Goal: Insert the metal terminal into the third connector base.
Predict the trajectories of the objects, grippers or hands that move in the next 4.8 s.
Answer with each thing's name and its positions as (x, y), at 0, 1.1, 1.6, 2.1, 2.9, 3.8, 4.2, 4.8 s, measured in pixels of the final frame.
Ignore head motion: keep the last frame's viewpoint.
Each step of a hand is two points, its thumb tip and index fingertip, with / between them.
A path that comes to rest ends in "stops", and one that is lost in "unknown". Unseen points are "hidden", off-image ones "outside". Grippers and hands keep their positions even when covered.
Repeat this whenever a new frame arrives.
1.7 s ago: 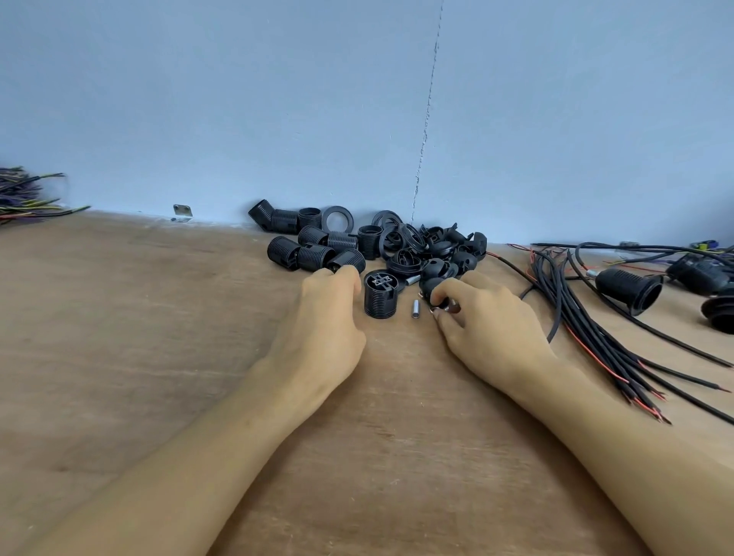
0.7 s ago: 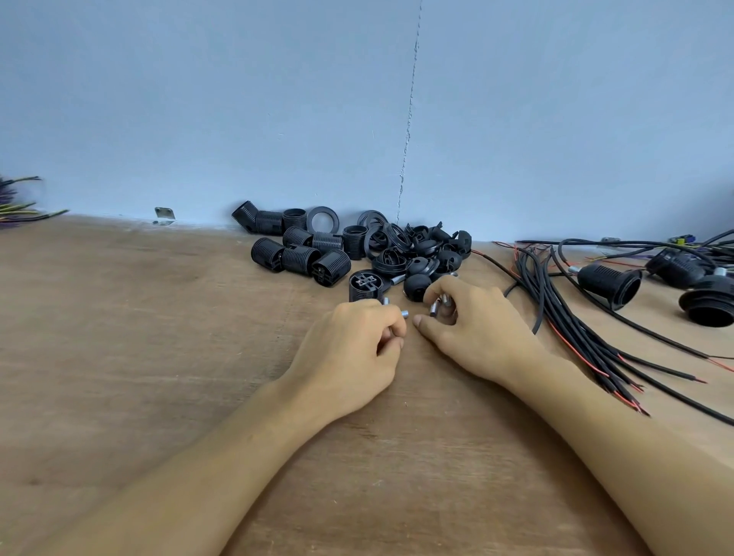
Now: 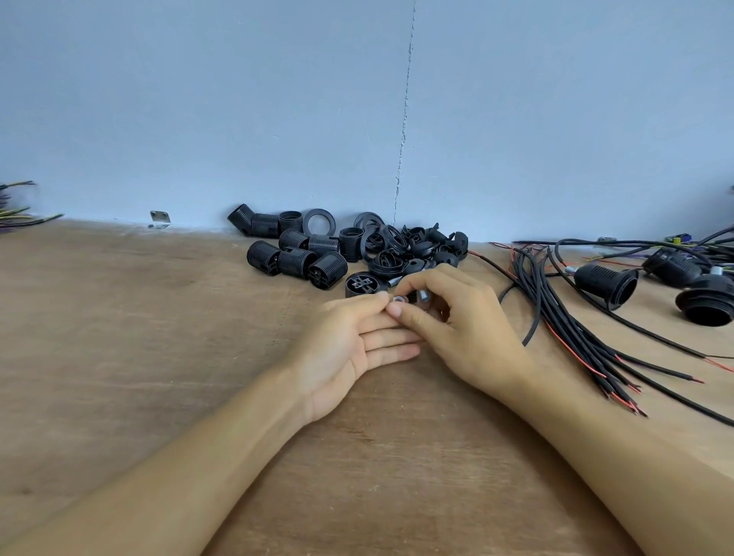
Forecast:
silver threaded metal tube: (398, 300) (408, 281) (393, 298) (396, 291) (392, 292) (395, 297) stops
left hand: (387, 303)/(409, 311) (376, 302)/(383, 287) (375, 299)/(381, 286) (382, 297)/(386, 287) (384, 288)/(396, 294) (386, 304)/(392, 294) (381, 300)/(389, 294) (384, 296)/(387, 293)
right hand: (392, 306)/(395, 296) (415, 284)/(409, 272) (396, 303)/(392, 293) (401, 296)/(395, 282) (398, 298)/(393, 282) (399, 294)/(396, 297) (397, 302)/(392, 288) (397, 300)/(393, 290)

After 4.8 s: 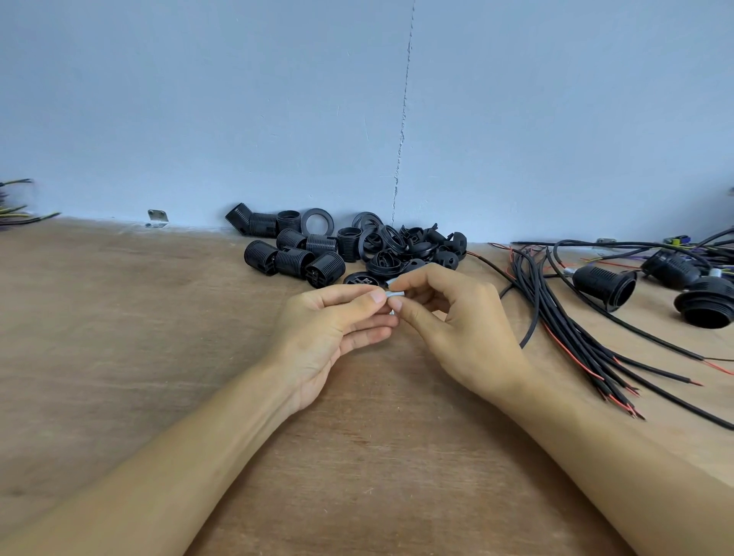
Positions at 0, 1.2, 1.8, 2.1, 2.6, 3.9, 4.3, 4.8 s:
silver threaded metal tube: (395, 295) (388, 296) (409, 306) (393, 301) (390, 307) (392, 304) (393, 304) (397, 301)
left hand: (381, 297)/(384, 294) (381, 305)/(386, 291) (396, 313)/(401, 307) (380, 311)/(391, 304) (382, 313)/(389, 306) (389, 306)/(391, 302) (390, 313)/(390, 289) (387, 312)/(393, 292)
right hand: (394, 300)/(390, 291) (396, 291)/(395, 297) (426, 264)/(420, 320) (399, 300)/(400, 301) (398, 290)/(410, 321) (398, 293)/(402, 315) (404, 296)/(400, 296) (406, 285)/(402, 300)

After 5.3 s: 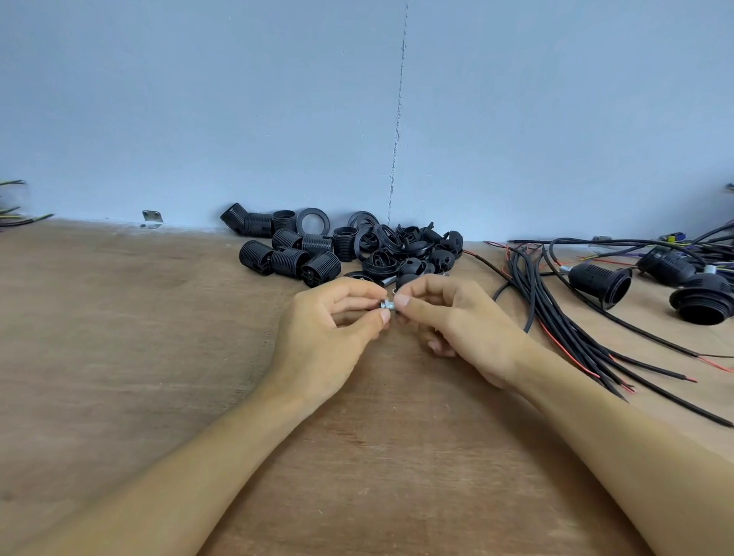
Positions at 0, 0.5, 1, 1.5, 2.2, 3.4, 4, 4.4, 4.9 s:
silver threaded metal tube: (389, 305) (392, 306) (400, 294) (403, 326) (400, 304) (412, 275) (405, 272) (391, 289) (386, 297)
small silver nut: (383, 305) (384, 306) (396, 293) (402, 329) (398, 306) (409, 275) (402, 273) (387, 290) (383, 298)
black domed socket cap: (406, 282) (406, 282) (406, 282) (406, 282) (405, 286) (412, 308) (381, 300) (369, 301) (366, 304)
left hand: (386, 315)/(390, 295) (386, 316)/(388, 294) (359, 303)/(357, 276) (359, 308)/(345, 271) (386, 330)/(389, 332) (413, 328)/(399, 295) (396, 316)/(390, 285) (392, 314)/(382, 302) (394, 316)/(377, 303)
right hand: (397, 290)/(399, 312) (398, 285)/(398, 319) (407, 290)/(407, 302) (406, 310)/(407, 319) (411, 296)/(408, 280) (421, 270)/(418, 261) (417, 262)/(413, 266) (401, 283)/(399, 283) (398, 289)/(396, 291)

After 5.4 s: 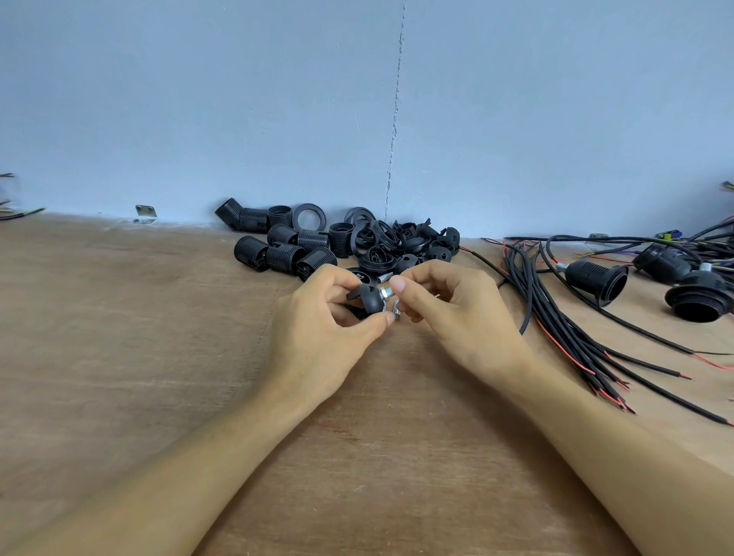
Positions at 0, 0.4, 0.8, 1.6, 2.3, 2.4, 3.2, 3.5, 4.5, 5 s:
silver threaded metal tube: (387, 291) (388, 293) (389, 287) (388, 282) (386, 287) (392, 289) (391, 292) (391, 291) (396, 295) (406, 287)
black domed socket cap: (369, 298) (370, 301) (372, 295) (366, 291) (369, 292) (373, 294) (375, 296) (376, 295) (381, 302) (390, 292)
left hand: (394, 315)/(366, 290) (396, 321)/(363, 287) (396, 316)/(380, 272) (389, 309)/(371, 276) (390, 317)/(372, 277) (393, 319)/(379, 277) (395, 318)/(381, 280) (397, 310)/(383, 283) (398, 322)/(384, 286) (395, 325)/(380, 274)
right hand: (393, 279)/(394, 291) (393, 277)/(399, 299) (398, 281)/(394, 283) (397, 280)/(390, 270) (396, 275)/(397, 297) (400, 267)/(408, 311) (397, 276)/(412, 320) (399, 281)/(401, 299) (400, 275)/(409, 313) (410, 272)/(401, 286)

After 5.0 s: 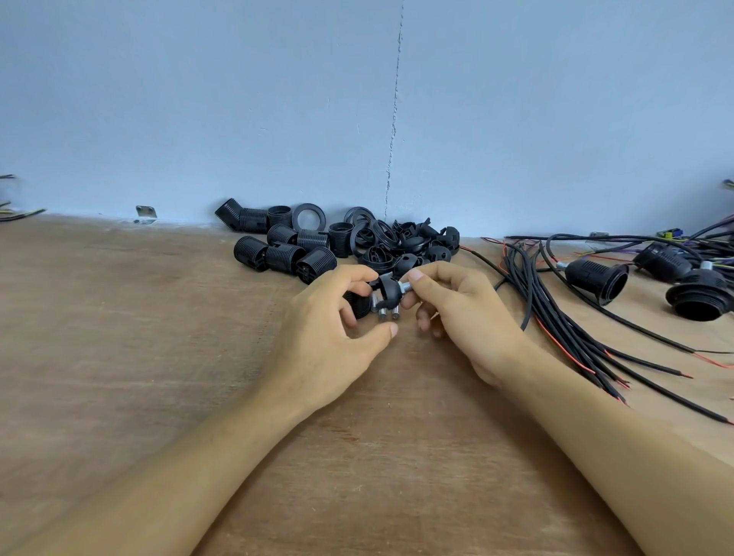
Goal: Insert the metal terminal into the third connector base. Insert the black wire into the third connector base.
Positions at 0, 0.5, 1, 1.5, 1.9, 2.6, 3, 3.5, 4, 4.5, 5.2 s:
silver threaded metal tube: (405, 287) hidden hidden hidden hidden (360, 323) stops
black domed socket cap: (389, 291) (389, 285) (375, 283) (376, 301) (375, 303) (371, 305) (373, 307) (372, 305) (371, 305) (370, 304) (373, 299)
black two-core cable: hidden hidden hidden (495, 257) (477, 237) (460, 216) (451, 222) (450, 224) (449, 224) (451, 225) (458, 204)
left hand: (394, 324)/(379, 274) (399, 307)/(378, 270) (379, 305)/(361, 270) (379, 318)/(375, 285) (376, 325)/(394, 290) (373, 324)/(390, 295) (374, 322)/(391, 294) (374, 322)/(390, 293) (377, 320)/(388, 294) (372, 321)/(386, 293) (381, 318)/(384, 284)
right hand: (409, 272)/(400, 285) (388, 294)/(386, 308) (494, 300)/(502, 290) (486, 262)/(486, 261) (462, 245)/(458, 238) (443, 232)/(437, 232) (428, 247)/(419, 245) (428, 246)/(419, 246) (428, 245)/(419, 244) (429, 246)/(421, 244) (407, 260)/(399, 256)

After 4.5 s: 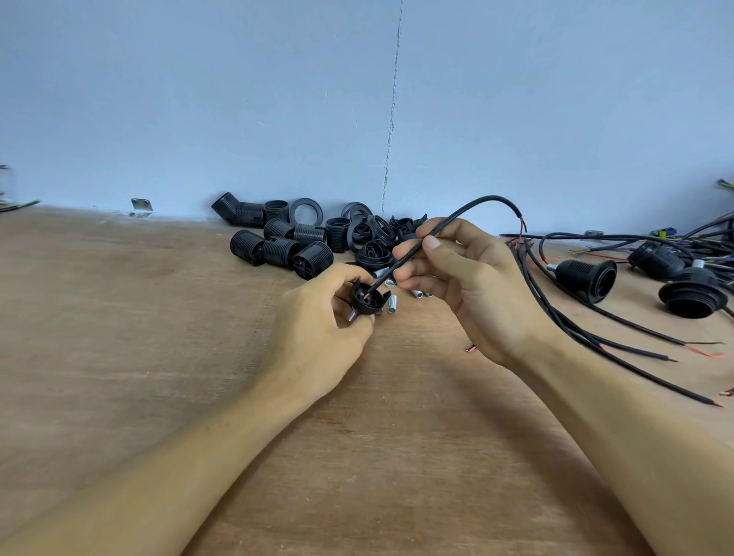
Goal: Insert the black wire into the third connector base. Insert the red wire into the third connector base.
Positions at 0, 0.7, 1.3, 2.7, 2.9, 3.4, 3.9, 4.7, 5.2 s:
silver threaded metal tube: (352, 315) (357, 313) hidden hidden hidden (321, 253) (351, 261) (400, 273) (405, 269)
black domed socket cap: (366, 298) (369, 294) (379, 297) (384, 276) (353, 263) (297, 244) (330, 252) (377, 274) (380, 277)
black two-core cable: (447, 220) (455, 198) (474, 219) (386, 252) (352, 248) (347, 262) (373, 272) (415, 269) (420, 266)
left hand: (368, 316)/(382, 287) (377, 312)/(381, 278) (390, 314)/(390, 276) (398, 294)/(398, 266) (380, 272)/(369, 257) (316, 246)/(308, 247) (333, 245)/(340, 249) (368, 275)/(362, 266) (369, 277)/(366, 276)
right hand: (425, 240)/(417, 238) (403, 255)/(395, 251) (405, 258)/(402, 272) (404, 238)/(381, 257) (359, 288)/(357, 264) (425, 285)/(415, 281) (459, 272)/(463, 252) (427, 254)/(449, 257) (376, 264)/(368, 275)

